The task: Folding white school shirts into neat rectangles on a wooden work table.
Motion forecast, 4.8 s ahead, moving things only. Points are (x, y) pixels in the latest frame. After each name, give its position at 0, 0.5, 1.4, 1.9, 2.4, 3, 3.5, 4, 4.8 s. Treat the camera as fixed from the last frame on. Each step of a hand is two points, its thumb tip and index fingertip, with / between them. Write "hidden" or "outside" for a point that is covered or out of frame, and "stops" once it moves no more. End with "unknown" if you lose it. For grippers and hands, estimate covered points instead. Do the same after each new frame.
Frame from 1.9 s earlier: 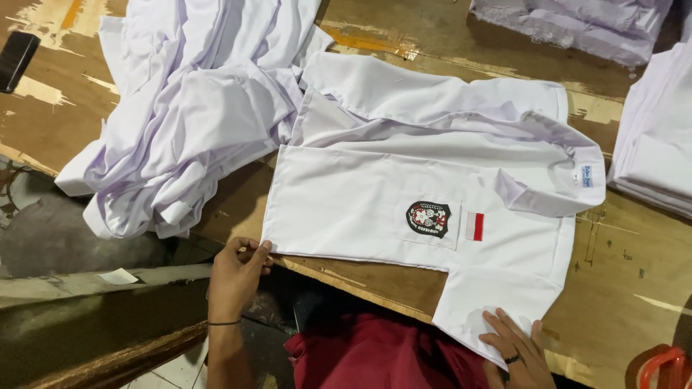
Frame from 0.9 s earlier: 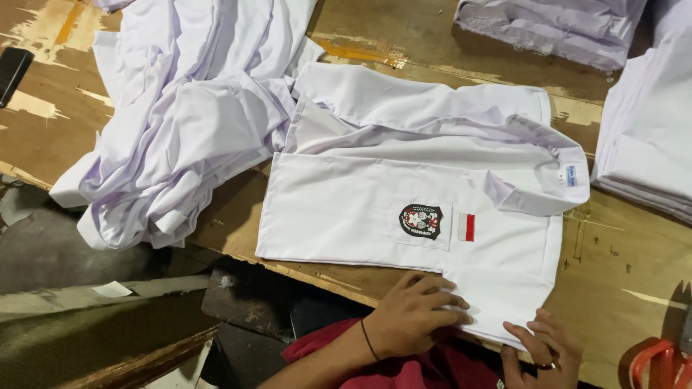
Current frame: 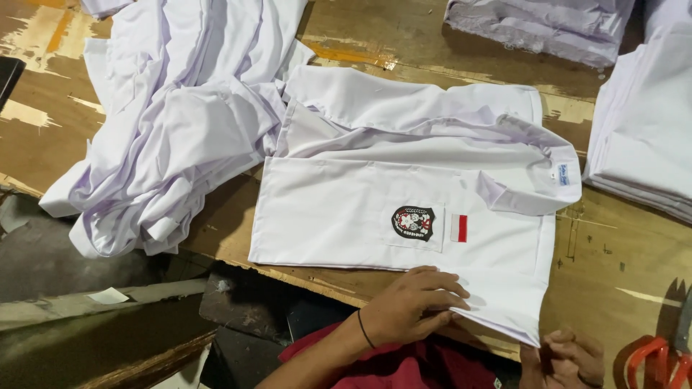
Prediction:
left hand: (454, 313)/(465, 307) (441, 298)/(461, 289) (455, 330)/(473, 321) (436, 299)/(460, 299) (440, 312)/(465, 292) (443, 311)/(460, 313) (442, 315)/(457, 316) (430, 307)/(446, 310) (442, 303)/(448, 295)
right hand: (528, 332)/(555, 346) (523, 361)/(513, 341) (504, 355)/(511, 341) (513, 356)/(512, 348) (515, 361)/(515, 351) (512, 346)/(512, 339) (512, 352)/(516, 342) (523, 357)/(520, 342) (520, 347)/(526, 335)

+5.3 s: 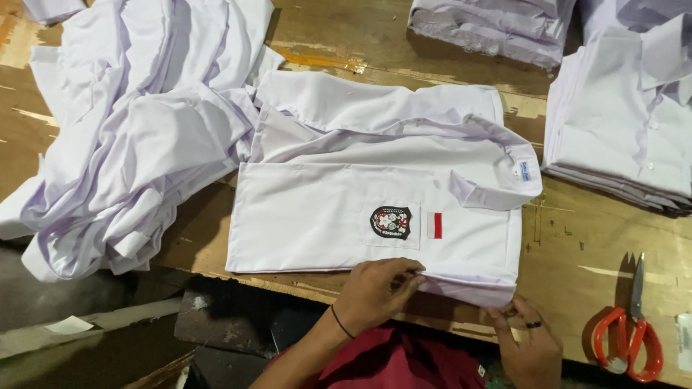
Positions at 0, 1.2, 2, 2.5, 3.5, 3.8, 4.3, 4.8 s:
left hand: (423, 281)/(421, 271) (243, 220)/(223, 197) (242, 207)/(233, 194) (242, 207)/(233, 195) (247, 198)/(233, 196) (246, 194)/(229, 182) (332, 143)/(334, 113) (324, 99)/(334, 103)
right hand: (493, 313)/(508, 299) (529, 247)/(538, 236) (523, 216)/(529, 204) (523, 216)/(529, 203) (517, 212)/(524, 210) (519, 213)/(527, 208) (472, 156)/(473, 133) (466, 111)/(465, 117)

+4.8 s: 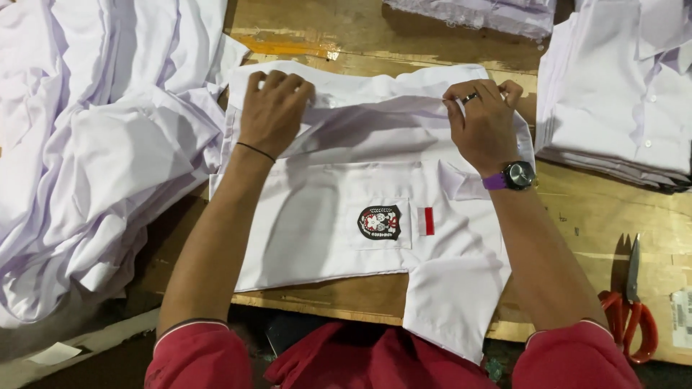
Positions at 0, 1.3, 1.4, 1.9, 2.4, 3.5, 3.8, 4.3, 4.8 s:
left hand: (296, 93)/(307, 97) (238, 90)/(238, 101) (235, 79)/(226, 98) (234, 97)/(223, 69) (230, 94)/(221, 95) (233, 127)/(212, 73) (223, 135)/(219, 77) (276, 174)/(277, 143) (244, 173)/(259, 138)
right hand: (451, 97)/(450, 104) (500, 68)/(496, 77) (504, 61)/(501, 74) (517, 75)/(514, 64) (449, 153)/(453, 114) (479, 171)/(475, 169) (465, 174)/(474, 170) (470, 155)/(469, 142) (450, 161)/(462, 152)

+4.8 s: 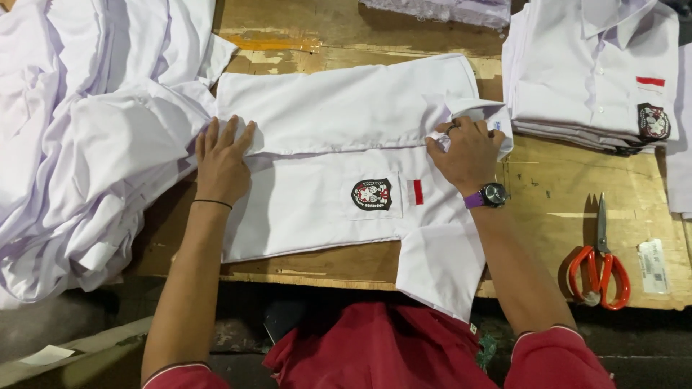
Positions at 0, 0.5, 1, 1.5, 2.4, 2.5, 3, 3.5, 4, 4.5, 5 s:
white school shirt with pocket badge: (353, 160) (353, 158) (353, 158) (354, 159) (353, 155) (355, 154) (352, 157) (346, 145) (344, 139) (349, 169) (348, 177)
left hand: (238, 159)/(252, 126) (219, 167)/(222, 130) (217, 166)/(221, 137) (215, 166)/(215, 139) (201, 135)/(205, 121) (211, 118)/(214, 98) (247, 92)/(239, 85) (222, 145)/(213, 153) (228, 163)/(227, 154) (241, 254)/(238, 247) (291, 306)/(278, 305)
right hand: (431, 137)/(441, 130) (432, 147)/(436, 135) (433, 148)/(437, 132) (440, 149)/(439, 129) (473, 136)/(469, 117) (493, 123)/(495, 102) (475, 106)/(471, 103) (435, 29)/(422, 30) (417, 111)/(428, 80) (401, 117)/(406, 101) (366, 100)/(367, 85)

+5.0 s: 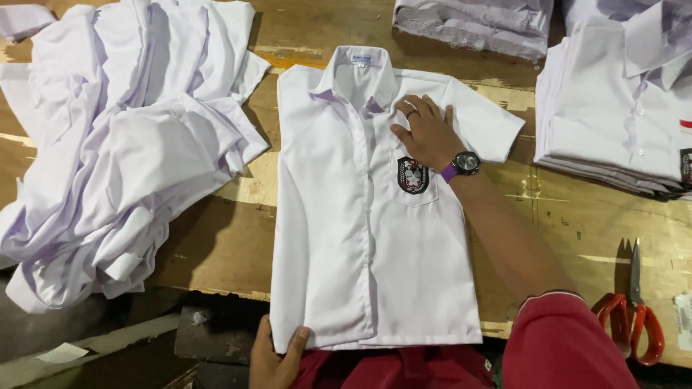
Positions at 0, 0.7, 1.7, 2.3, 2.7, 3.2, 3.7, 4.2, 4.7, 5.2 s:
white school shirt with pocket badge: (371, 202) (387, 192) (399, 198) (413, 200) (420, 201) stops
left hand: (304, 329)/(291, 326) (339, 337)/(327, 341) (289, 141)/(289, 135) (298, 130)/(275, 97) (304, 102)/(304, 88) (267, 76)/(260, 79) (286, 127)/(291, 105) (379, 113)/(370, 81) (388, 84)/(403, 87) (395, 87)/(399, 78)
right hand: (395, 126)/(396, 110) (395, 109)/(397, 92) (384, 322)/(382, 280) (420, 319)/(413, 286) (433, 318)/(426, 290) (451, 300)/(453, 269) (456, 296)/(455, 276) (454, 308)/(452, 285) (446, 318)/(440, 293) (469, 328)/(466, 289)

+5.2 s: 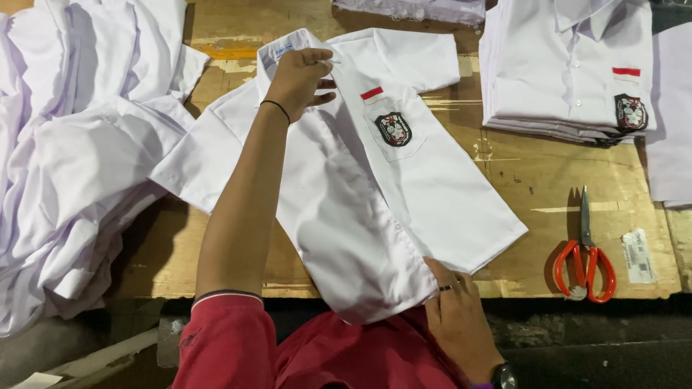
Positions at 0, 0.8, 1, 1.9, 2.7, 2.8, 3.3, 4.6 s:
white school shirt with pocket badge: (373, 178) (374, 175) (370, 179) (367, 176) (356, 171) stops
left hand: (329, 66)/(334, 57) (319, 71)/(322, 68) (303, 87)/(312, 80) (209, 137)/(189, 117) (190, 128)/(181, 150) (192, 126)/(181, 149) (221, 122)/(203, 104) (301, 183)/(283, 135)
right hand: (433, 296)/(426, 259) (466, 280)/(467, 266) (421, 292)/(431, 274) (380, 185)/(390, 178) (297, 78)/(313, 77) (297, 76)/(311, 78) (281, 67)/(296, 75) (289, 72)/(293, 78)

